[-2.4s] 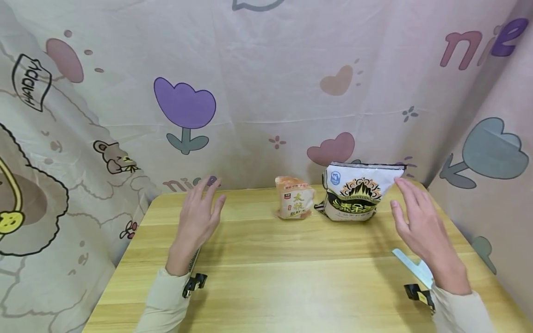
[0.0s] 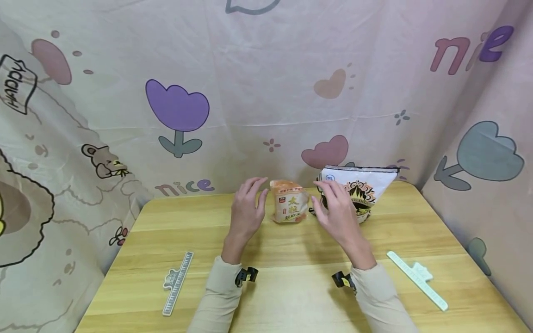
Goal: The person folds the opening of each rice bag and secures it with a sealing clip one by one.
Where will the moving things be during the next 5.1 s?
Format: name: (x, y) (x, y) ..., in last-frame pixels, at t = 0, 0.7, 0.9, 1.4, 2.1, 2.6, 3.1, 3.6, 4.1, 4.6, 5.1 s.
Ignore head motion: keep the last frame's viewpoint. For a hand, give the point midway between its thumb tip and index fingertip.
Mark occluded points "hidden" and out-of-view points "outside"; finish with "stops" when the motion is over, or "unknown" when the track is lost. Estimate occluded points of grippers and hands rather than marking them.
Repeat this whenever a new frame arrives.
small orange rice bag: (290, 203) (290, 203) (285, 203) (284, 204) (282, 209) (276, 216) (270, 222) (269, 226) stops
left hand: (263, 186) (271, 183) (272, 182) (273, 186) (271, 195) (265, 203) (258, 207) (256, 210) (251, 211) (263, 213) (262, 213)
right hand: (309, 191) (291, 187) (289, 185) (286, 188) (284, 196) (278, 203) (272, 208) (269, 211) (271, 214) stops

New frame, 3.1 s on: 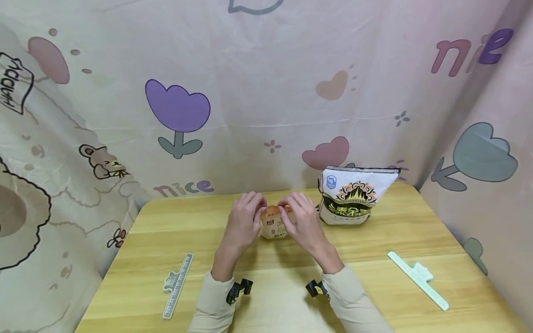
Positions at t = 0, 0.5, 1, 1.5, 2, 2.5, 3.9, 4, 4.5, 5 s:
right hand: (274, 209) (271, 212) (273, 215) (271, 215) (272, 217) (279, 221) (270, 217) stops

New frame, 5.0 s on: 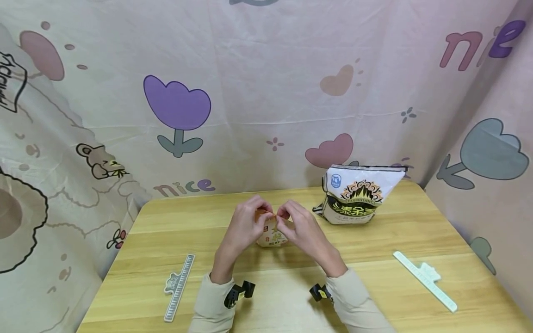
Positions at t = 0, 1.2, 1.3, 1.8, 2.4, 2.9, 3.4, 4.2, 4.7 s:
right hand: (274, 220) (287, 225) (287, 226) (290, 228) (288, 227) (272, 219) (272, 218) (280, 221) (288, 226)

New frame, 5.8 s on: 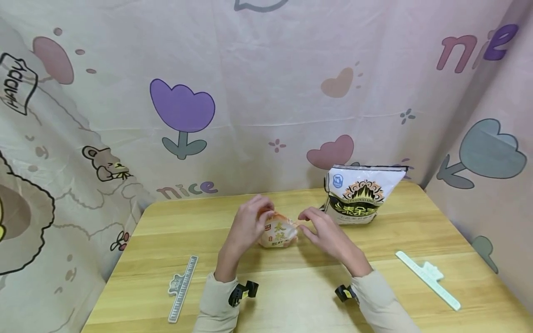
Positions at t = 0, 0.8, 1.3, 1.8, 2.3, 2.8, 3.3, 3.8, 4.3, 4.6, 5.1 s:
right hand: (294, 226) (307, 230) (319, 236) (331, 240) (342, 246) (356, 251) (368, 253) (380, 258) (393, 261) (402, 263) (411, 266)

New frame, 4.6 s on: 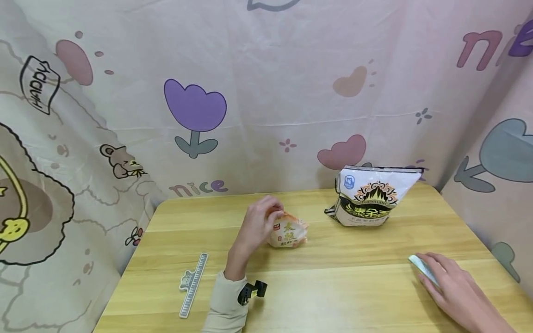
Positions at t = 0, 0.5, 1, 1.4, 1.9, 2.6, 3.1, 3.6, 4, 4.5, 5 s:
mint green sealing clip: (427, 273) (427, 273) (439, 278) (444, 279) (446, 286) (445, 285) (448, 285) (436, 278) (430, 268) (409, 252) (391, 247)
right hand: (416, 267) (426, 271) (436, 274) (436, 275) (435, 273) (435, 275) (431, 275) (416, 265) (402, 258) (384, 246) (368, 237)

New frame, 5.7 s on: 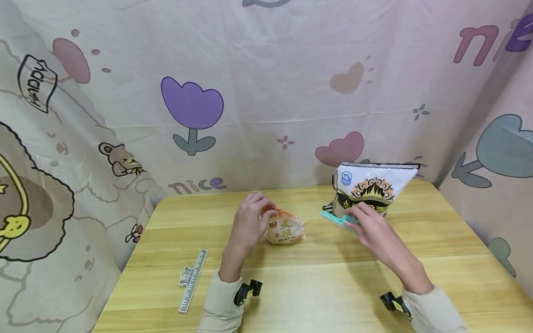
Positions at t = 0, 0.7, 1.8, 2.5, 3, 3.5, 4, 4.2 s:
mint green sealing clip: (344, 221) (321, 212) (299, 212) (292, 214) (291, 214) (287, 214) stops
left hand: (271, 212) (271, 212) (272, 212) (263, 207) (262, 206) stops
right hand: (342, 221) (320, 213) (300, 210) (293, 210) (291, 211) (287, 211) stops

